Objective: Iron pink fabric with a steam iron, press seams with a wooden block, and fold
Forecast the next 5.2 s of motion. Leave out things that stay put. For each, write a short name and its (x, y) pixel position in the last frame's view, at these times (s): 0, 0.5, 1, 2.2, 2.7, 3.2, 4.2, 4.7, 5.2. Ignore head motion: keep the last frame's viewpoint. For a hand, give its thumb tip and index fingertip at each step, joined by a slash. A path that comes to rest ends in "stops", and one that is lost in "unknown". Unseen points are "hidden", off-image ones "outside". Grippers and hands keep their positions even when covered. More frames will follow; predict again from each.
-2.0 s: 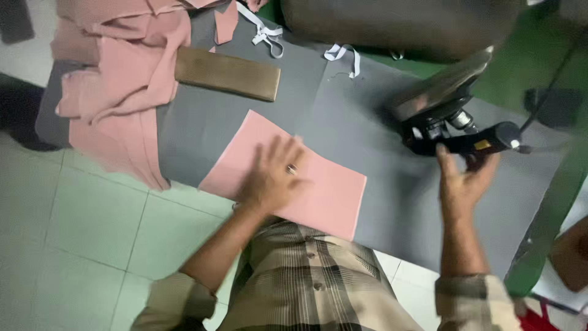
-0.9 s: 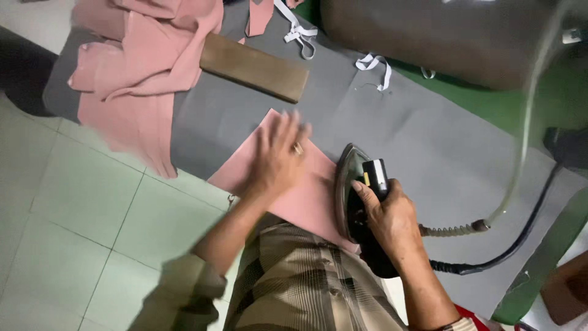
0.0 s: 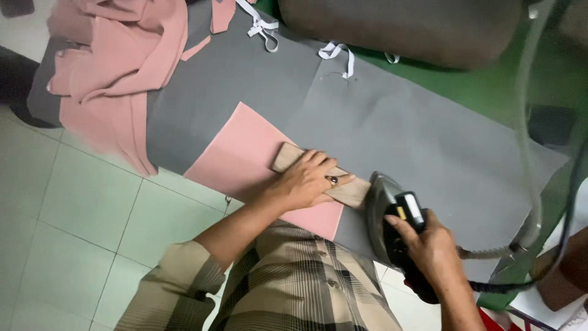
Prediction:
steam iron with black handle: (401, 230) (383, 218) (295, 159) (243, 121) (267, 110) (313, 162) (428, 139) stops
wooden pressing block: (322, 175) (274, 88) (219, 56) (219, 56) (229, 55) (227, 113) (272, 145) (232, 98) (225, 50)
pink fabric sleeve piece: (262, 170) (262, 170) (262, 170) (262, 170) (262, 170) (262, 170) (262, 170) (262, 170) (274, 178)
left hand: (336, 200)/(355, 176) (296, 115)/(306, 81) (245, 137)/(248, 103) (254, 194)/(249, 192) (252, 74)/(248, 30) (241, 136)/(254, 104) (283, 168)/(299, 136) (251, 119)/(253, 81) (325, 187)/(329, 168)
right hand: (392, 217)/(410, 228) (370, 205)/(388, 201) (276, 157)/(304, 152) (209, 120)/(247, 105) (238, 113)/(275, 100) (293, 163)/(321, 153) (429, 161)/(447, 161) (407, 199)/(422, 192) (335, 184)/(341, 179)

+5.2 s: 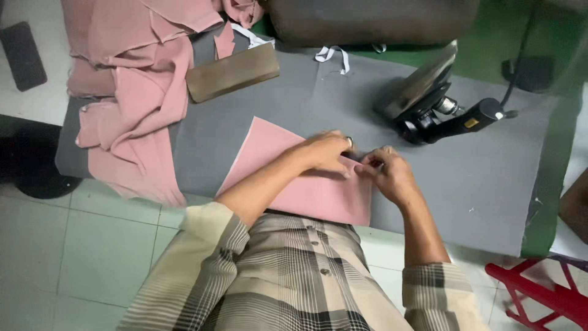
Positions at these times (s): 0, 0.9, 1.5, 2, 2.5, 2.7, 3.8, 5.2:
pink fabric sleeve piece: (299, 179) (302, 163) (298, 158) (312, 121) (310, 156) (310, 174) (310, 181) (298, 154)
left hand: (351, 172)/(350, 155) (238, 113)/(235, 121) (228, 153)/(226, 156) (188, 140)/(185, 136) (228, 188)/(231, 187) (230, 202)/(231, 202) (237, 165)/(232, 163) (222, 165)/(219, 168)
right hand: (360, 168)/(364, 162) (364, 136)/(366, 147) (376, 178)/(380, 182) (435, 162)/(433, 153) (386, 197)/(393, 200) (383, 209)/(388, 212) (346, 152)/(358, 150) (359, 168)/(368, 169)

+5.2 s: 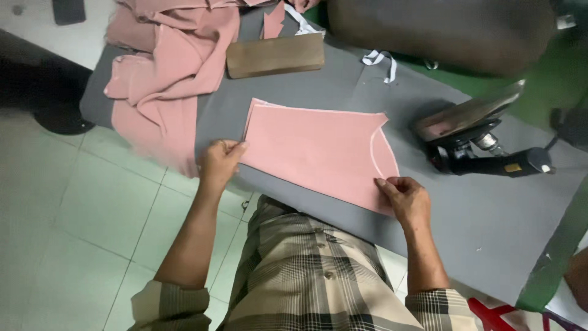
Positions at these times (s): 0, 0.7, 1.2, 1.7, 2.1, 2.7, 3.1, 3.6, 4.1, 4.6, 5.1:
steam iron with black handle: (473, 136) (473, 136) (473, 136) (473, 136) (504, 140) stops
pink fabric sleeve piece: (320, 152) (320, 164) (331, 145) (331, 135) (333, 135) (333, 137) stops
left hand: (244, 146)/(240, 149) (239, 166)/(232, 161) (270, 111)/(255, 105) (255, 153)/(247, 154) (257, 156)/(244, 158) (250, 153)/(240, 152) (248, 155)/(245, 151) (262, 130)/(258, 128) (250, 152)/(248, 152) (251, 147)/(245, 149) (268, 126)/(264, 126)
right hand: (379, 181)/(388, 184) (369, 217)/(375, 215) (408, 148)/(418, 151) (461, 169)/(492, 169) (490, 176)/(510, 176) (366, 206)/(370, 210) (367, 204)/(376, 203) (370, 159)/(383, 155) (378, 153)/(388, 154) (377, 150)/(388, 150) (383, 132)/(395, 129)

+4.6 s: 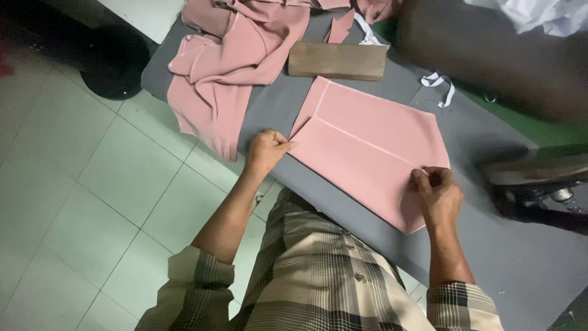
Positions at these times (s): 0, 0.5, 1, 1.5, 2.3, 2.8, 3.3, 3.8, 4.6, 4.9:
pink fabric sleeve piece: (370, 150) (371, 150) (372, 156) (365, 165) (364, 163) (364, 162) (366, 167) (367, 165) (370, 164) (373, 163)
left hand: (292, 144)/(286, 144) (314, 127)/(310, 126) (330, 96)/(336, 98) (301, 118)/(310, 113) (306, 117)/(300, 117) (304, 119)/(298, 118) (302, 124)/(297, 123) (302, 125)/(295, 125) (294, 131)/(289, 128) (291, 132)/(286, 120)
right hand: (417, 172)/(427, 173) (428, 155)/(441, 155) (433, 132)/(436, 135) (422, 165)/(416, 158) (433, 158)/(434, 155) (419, 166)/(424, 161) (412, 190)/(410, 183) (400, 193)/(408, 178) (383, 197)/(406, 181) (385, 198)/(406, 182)

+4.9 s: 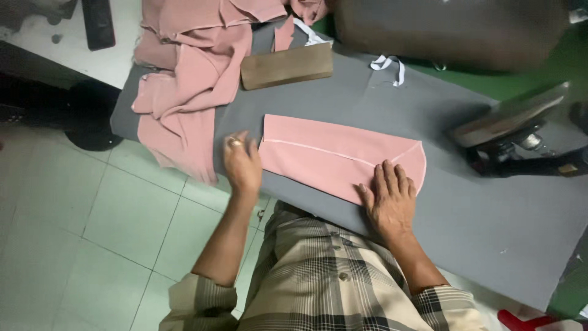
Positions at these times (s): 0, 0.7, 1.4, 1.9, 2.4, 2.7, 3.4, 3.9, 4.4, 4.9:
left hand: (257, 145)/(249, 135) (304, 173)/(303, 142) (305, 172)/(302, 143) (293, 154)/(297, 142) (273, 144)/(274, 133) (259, 131)/(256, 131) (271, 116)/(269, 115) (267, 142)/(262, 138) (265, 140)/(260, 141) (322, 156)/(321, 143)
right hand: (360, 186)/(377, 166) (316, 201)/(326, 169) (404, 187)/(412, 174) (374, 159)/(383, 169) (382, 155)/(387, 165) (379, 155)/(385, 165) (380, 153)/(387, 165) (379, 161)/(387, 168) (379, 153)/(384, 161) (414, 192)/(414, 190)

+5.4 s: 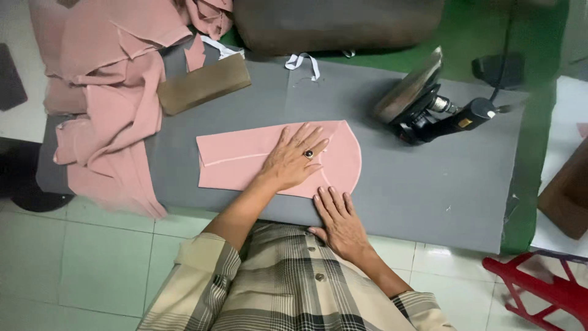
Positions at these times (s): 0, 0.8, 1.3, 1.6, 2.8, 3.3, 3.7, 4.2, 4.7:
pink fabric sleeve piece: (280, 160) (280, 160) (280, 160) (278, 162) (256, 132) (274, 155) stops
left hand: (321, 168)/(328, 142) (272, 154)/(273, 138) (202, 155)/(185, 152) (206, 155)/(187, 144) (182, 149)/(186, 147) (193, 182)/(199, 171) (214, 166)/(209, 143) (202, 164)/(185, 145) (177, 177)/(178, 176)
right hand: (308, 231)/(313, 196) (349, 197)/(354, 178) (351, 149)/(360, 136) (321, 141)/(318, 115) (325, 139)/(330, 137) (336, 186)/(322, 175) (315, 157)/(321, 132) (311, 157)/(323, 130) (358, 174)/(359, 172)

